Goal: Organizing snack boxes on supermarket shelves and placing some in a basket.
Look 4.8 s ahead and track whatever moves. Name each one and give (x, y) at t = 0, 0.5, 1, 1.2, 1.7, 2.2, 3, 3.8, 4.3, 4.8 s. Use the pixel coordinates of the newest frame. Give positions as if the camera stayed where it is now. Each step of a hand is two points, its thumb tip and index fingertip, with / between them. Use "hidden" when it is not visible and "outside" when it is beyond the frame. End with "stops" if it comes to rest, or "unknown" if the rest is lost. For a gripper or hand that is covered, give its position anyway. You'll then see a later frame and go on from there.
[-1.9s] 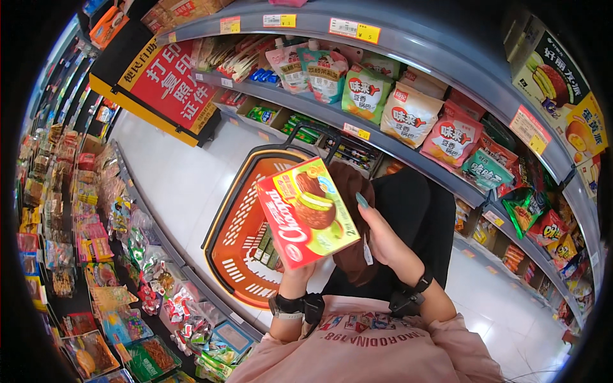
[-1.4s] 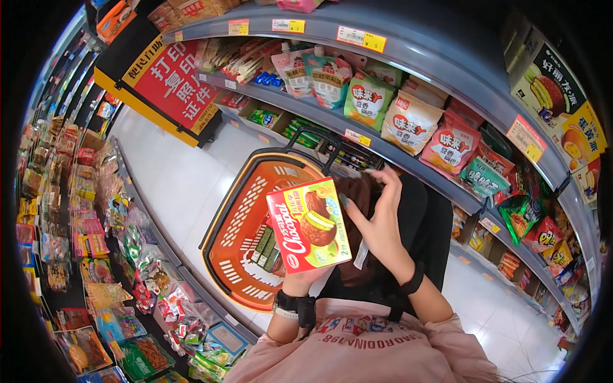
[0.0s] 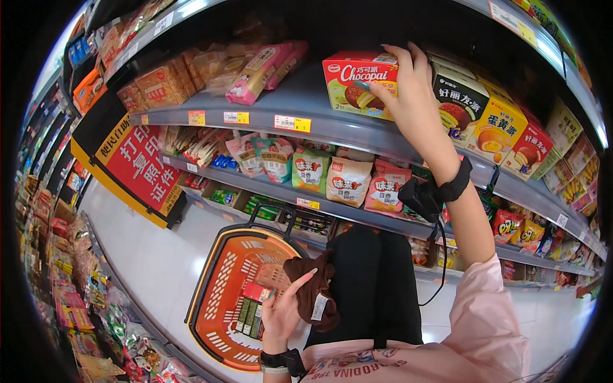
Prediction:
red Chocopai box: (362, 85) (364, 85) (388, 89) (390, 97) stops
red Chocopai box: (257, 292) (257, 292) (257, 292) (257, 292) (257, 292) (261, 293) (247, 267) (314, 289) (299, 270) (293, 276)
brown cloth: (313, 289) (314, 287) (316, 289) (311, 288) (304, 256) (384, 269) (353, 260) (284, 258) (333, 264) (341, 273)
left hand: (271, 294)/(312, 275) (279, 295)/(314, 275) (281, 296)/(309, 275) (278, 299)/(305, 272) (332, 294)/(297, 237) (262, 297)/(244, 280) (260, 287)/(223, 255) (329, 316)/(261, 282) (321, 295)/(270, 244) (304, 315)/(263, 260)
right hand: (374, 83)/(389, 51) (328, 91)/(325, 55) (342, 98)/(350, 79) (342, 98)/(347, 76) (337, 280)/(333, 234) (436, 254)/(412, 246) (388, 260)/(370, 251) (347, 261)/(330, 272) (320, 283)/(324, 238) (340, 262)/(327, 259)

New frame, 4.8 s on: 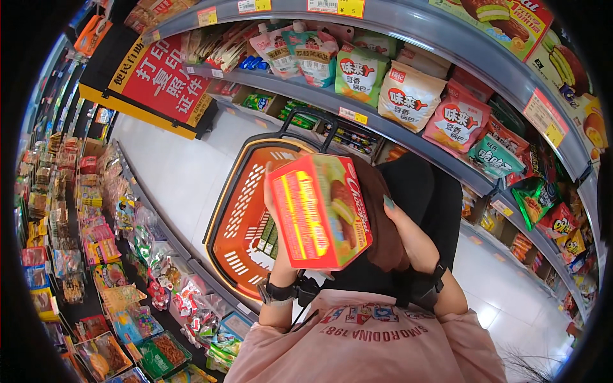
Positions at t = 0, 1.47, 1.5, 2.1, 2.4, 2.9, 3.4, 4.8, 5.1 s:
red Chocopai box: (319, 212) (301, 210) (301, 211) outside outside outside outside hidden hidden
brown cloth: (379, 215) (288, 159) (286, 160) (314, 203) (321, 212) (336, 217) (347, 227) (418, 188) (412, 198)
left hand: (321, 269)/(286, 185) (286, 231)/(300, 194) (287, 229)/(301, 193) (309, 231)/(290, 186) (316, 238)/(298, 189) (324, 243)/(315, 192) (330, 249)/(326, 199) (286, 241)/(279, 232) (291, 242)/(285, 231)
right hand: (381, 203)/(366, 192) (297, 236)/(292, 156) (295, 235)/(290, 152) unknown

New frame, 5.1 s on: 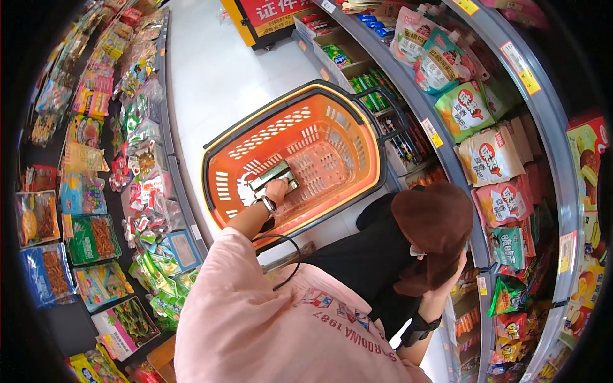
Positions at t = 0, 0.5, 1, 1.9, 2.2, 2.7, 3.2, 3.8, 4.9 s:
brown cloth: (433, 232) (429, 231) (424, 229) (415, 217) (404, 181) (430, 204) (422, 219) (398, 151) (332, 219)
black and green Q cake box: (269, 175) (274, 169) (274, 172) (318, 149) (436, 145) (417, 212) (406, 208) (410, 219) (417, 201)
left hand: (280, 194)/(281, 182) (281, 194)/(278, 178) (285, 195)/(279, 178) (274, 156)/(270, 127) (364, 188)/(344, 138) (349, 188)/(353, 157) (344, 174)/(363, 173) (364, 201)/(368, 159) (341, 208)/(339, 178)
right hand: (465, 248)/(452, 231) (462, 253)/(449, 231) (455, 249)/(441, 228) (423, 248)/(425, 224) (360, 225)/(380, 192) (455, 212)/(446, 177) (401, 219)/(410, 178) (409, 204)/(439, 171) (431, 241)/(465, 212)

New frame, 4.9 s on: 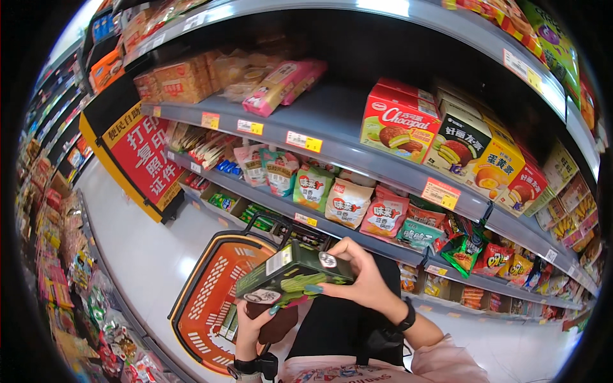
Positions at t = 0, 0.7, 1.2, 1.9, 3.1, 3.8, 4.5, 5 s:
brown cloth: (274, 321) (280, 316) (282, 319) (283, 319) (257, 298) (345, 284) (348, 289) (312, 285)
black and green Q cake box: (293, 276) (282, 175) (305, 99) (325, 96) (324, 101) stops
black and green Q cake box: (229, 321) (229, 321) (229, 321) (229, 321) (229, 321) (236, 323) (232, 317) (240, 283)
left hand: (273, 310)/(261, 294) (280, 315)/(274, 294) (283, 317)/(280, 298) (286, 318)/(281, 299) (249, 296)/(239, 282) (248, 319)/(240, 312) (236, 324)/(218, 311) (241, 299)/(233, 290)
right hand: (320, 289)/(327, 258) (328, 179)/(339, 140) (327, 92)/(329, 63) (353, 85)/(333, 62) (327, 264)/(319, 210) (376, 270)/(354, 268) (376, 276)/(355, 274) (324, 288)/(317, 278)

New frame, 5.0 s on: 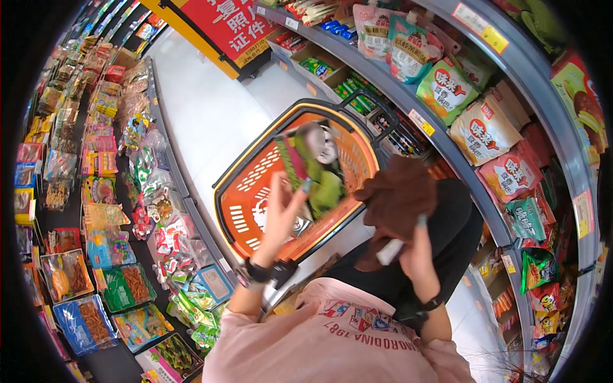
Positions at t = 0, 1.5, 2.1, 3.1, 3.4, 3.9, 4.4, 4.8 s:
brown cloth: (397, 206) (323, 171) (313, 176) (323, 189) (329, 189) (322, 188) (314, 187) (388, 205)
black and green Q cake box: (532, 24) (532, 24) (532, 24) (532, 24) outside outside (514, 3) (514, 3)
black and green Q cake box: (311, 170) (369, 189) outside hidden hidden hidden hidden hidden
left hand: (305, 190)/(299, 176) (335, 190)/(319, 160) (284, 185)/(273, 163) (300, 191)/(290, 166) (307, 190)/(298, 163) unknown
right hand: (410, 220)/(404, 198) (383, 217)/(409, 170) unknown

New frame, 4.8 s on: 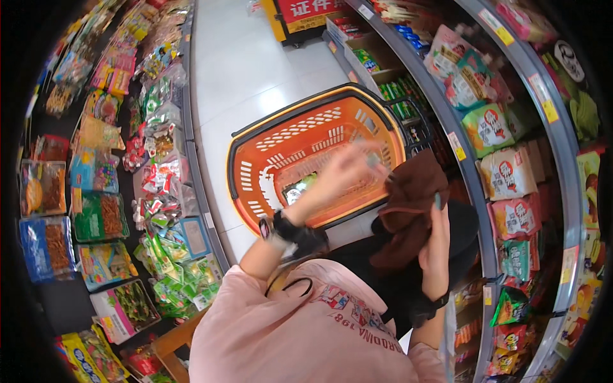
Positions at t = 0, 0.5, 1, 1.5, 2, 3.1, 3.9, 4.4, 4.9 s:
brown cloth: (412, 206) (412, 263) (417, 252) (423, 198) (436, 216) (424, 214) (386, 181) (367, 192) (366, 196)
black and green Q cake box: (300, 190) (300, 190) (302, 185) (396, 155) (404, 183) (415, 198) (427, 220) (461, 228) (412, 201)
left hand: (369, 166)/(381, 149) (297, 194)/(287, 172) (302, 189)/(303, 182) (364, 186)/(365, 166) (371, 193)/(375, 175) (392, 198)/(399, 183) (378, 193)/(384, 162) (353, 169)/(351, 147) (376, 203)/(379, 167)
right hand: (432, 206)/(432, 185) (441, 280)/(428, 264) (444, 265)/(426, 247) (392, 232)/(423, 202) (454, 214)/(454, 193) (427, 218)/(464, 198) (425, 231)/(452, 214) (454, 245)/(480, 248) (447, 250)/(453, 239)

